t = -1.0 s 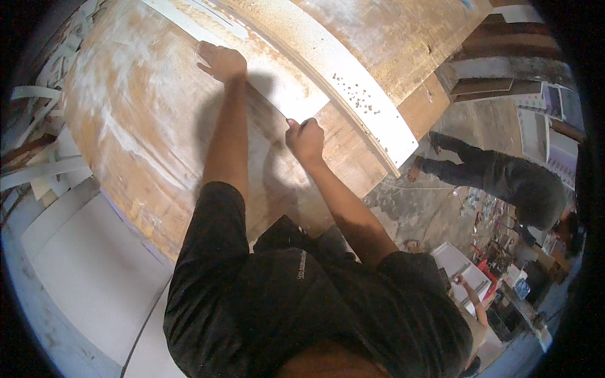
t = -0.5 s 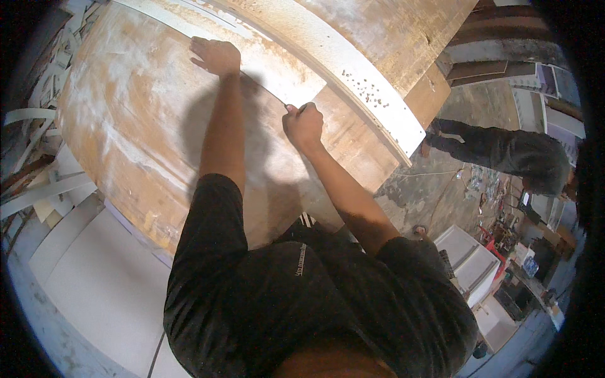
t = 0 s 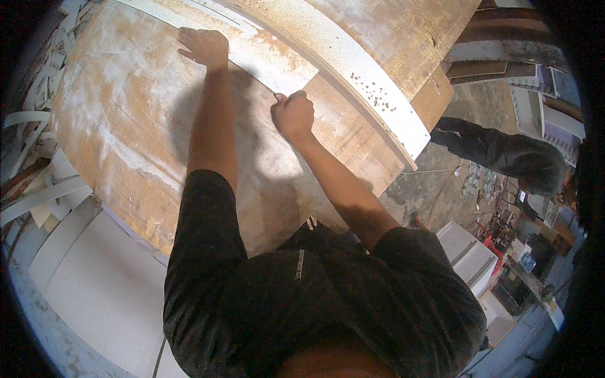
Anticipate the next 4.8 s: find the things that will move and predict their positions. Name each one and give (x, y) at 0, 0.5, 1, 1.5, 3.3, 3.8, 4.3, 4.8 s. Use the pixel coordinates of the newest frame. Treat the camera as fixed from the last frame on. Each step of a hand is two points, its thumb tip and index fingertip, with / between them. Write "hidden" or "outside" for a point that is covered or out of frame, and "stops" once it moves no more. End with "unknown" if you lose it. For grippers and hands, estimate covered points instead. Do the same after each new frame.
wide white laminated board: (225, 30) (219, 31) (213, 24) (204, 21) (202, 20) (198, 17) (192, 15) (188, 11)
left hand: (208, 31)/(182, 29) (196, 18)/(170, 20) (193, 10)/(164, 12) (185, 9)/(158, 12) (184, 9)/(157, 14) (182, 7)/(153, 11) (177, 6)/(150, 11) (172, 5)/(147, 9)
right hand: (279, 98)/(295, 103) (262, 80)/(275, 88) (248, 68)/(262, 74) (242, 65)/(257, 72) (233, 63)/(245, 69) (229, 57)/(241, 61) (222, 54)/(234, 59) (219, 52)/(229, 57)

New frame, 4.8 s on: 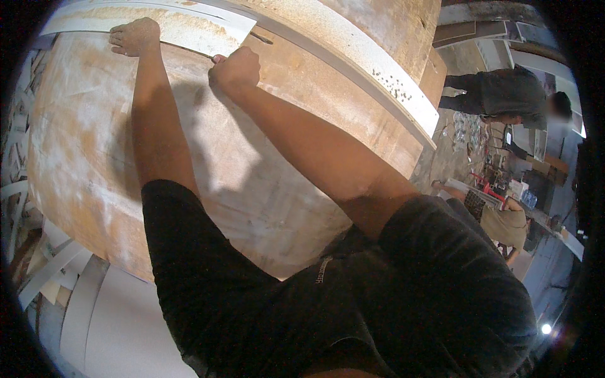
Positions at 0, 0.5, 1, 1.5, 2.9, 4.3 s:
wide white laminated board: (164, 23) (139, 20) (128, 34) (104, 52) (274, 201) (236, 217)
narrow white laminated strip: hidden hidden (163, 17) (134, 35) (304, 181) (300, 172)
left hand: (139, 21)/(109, 32) (143, 33)/(121, 34) (155, 168)/(130, 170) (154, 159)/(130, 161) (335, 229)/(330, 217) (347, 264)/(337, 256)
right hand: (217, 64)/(230, 69) (197, 52)/(212, 53) (158, 62)/(172, 61) (110, 99)/(115, 93) (339, 218)/(345, 208) (375, 228)/(376, 221)

